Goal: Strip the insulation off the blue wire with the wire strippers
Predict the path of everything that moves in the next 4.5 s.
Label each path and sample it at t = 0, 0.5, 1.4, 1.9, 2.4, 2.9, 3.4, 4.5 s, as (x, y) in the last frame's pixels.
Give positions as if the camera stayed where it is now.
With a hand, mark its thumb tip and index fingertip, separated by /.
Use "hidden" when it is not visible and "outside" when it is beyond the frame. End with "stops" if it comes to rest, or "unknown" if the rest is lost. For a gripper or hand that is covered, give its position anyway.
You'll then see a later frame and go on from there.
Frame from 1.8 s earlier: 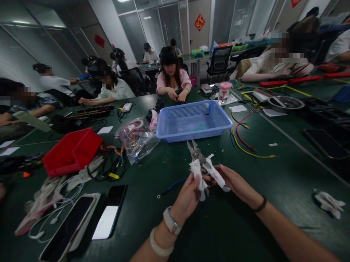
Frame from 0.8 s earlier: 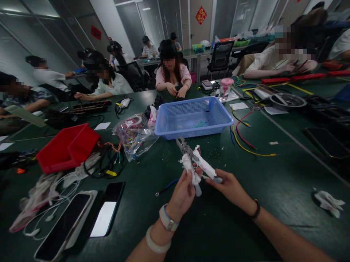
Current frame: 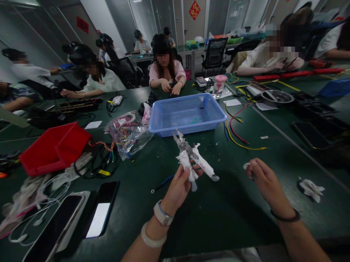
wire strippers with tissue-wrapped handles: (189, 151) (195, 154) (200, 157) (200, 156) (199, 156) (199, 155) (199, 156) (203, 159)
small whitish scrap of tape: (246, 166) (285, 164) (313, 174) (307, 174) (302, 175) (298, 175) stops
left hand: (190, 168)/(191, 162) (194, 170)/(196, 163) (197, 173)/(199, 166) (198, 172)/(200, 166) (198, 171)/(201, 165) (199, 172)/(201, 165) (200, 172)/(202, 165) (197, 174)/(193, 161)
right hand: (251, 162)/(249, 174) (284, 165)/(288, 170) (316, 171)/(323, 176) unknown

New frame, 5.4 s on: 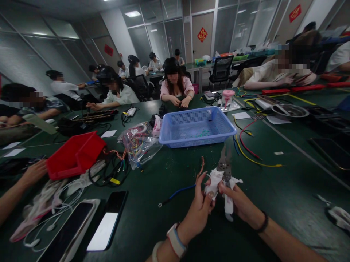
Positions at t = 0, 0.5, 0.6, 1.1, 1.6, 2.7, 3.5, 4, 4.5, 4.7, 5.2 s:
wire strippers with tissue-wrapped handles: (224, 173) (225, 172) (226, 174) (234, 175) (234, 176) (235, 168) (223, 175) (221, 176) (220, 177) stops
blue wire with ring terminal: (185, 188) (185, 188) (185, 188) (194, 185) (192, 177) (199, 178) (204, 181) stops
left hand: (212, 192)/(205, 175) (211, 193)/(201, 175) (212, 194)/(201, 175) (191, 188)/(194, 184) (188, 182)/(191, 183) (198, 179)/(202, 186) (201, 183)/(202, 188) (204, 186)/(207, 191) (203, 185)/(205, 190) (202, 184)/(204, 191) (202, 184)/(203, 192)
right hand: (218, 186)/(212, 186) (217, 190)/(209, 184) (216, 192)/(208, 185) (222, 182)/(216, 177) (226, 179)/(220, 172) (225, 172)/(222, 167) (232, 174)/(225, 160) (234, 176)/(223, 159) (230, 178)/(221, 159) (230, 179)/(219, 160) (231, 179)/(220, 166)

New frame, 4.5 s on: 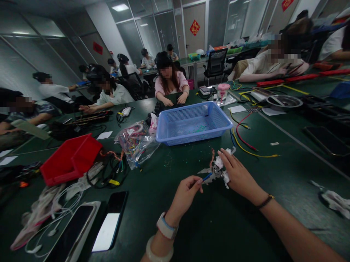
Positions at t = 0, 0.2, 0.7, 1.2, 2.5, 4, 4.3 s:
blue wire with ring terminal: (205, 178) (205, 178) (204, 178) (204, 177) (204, 182) (204, 182) (209, 186)
left hand: (202, 180)/(205, 184) (201, 179)/(203, 185) (201, 179)/(203, 187) (203, 182)/(206, 182) (205, 182)/(211, 187) (205, 183)/(211, 188) (210, 187)/(215, 192)
right hand: (229, 171)/(219, 153) (228, 172)/(217, 154) (230, 172)/(219, 160) (228, 168)/(222, 161) (229, 171)/(224, 165) (236, 170)/(221, 162) (233, 168)/(221, 160)

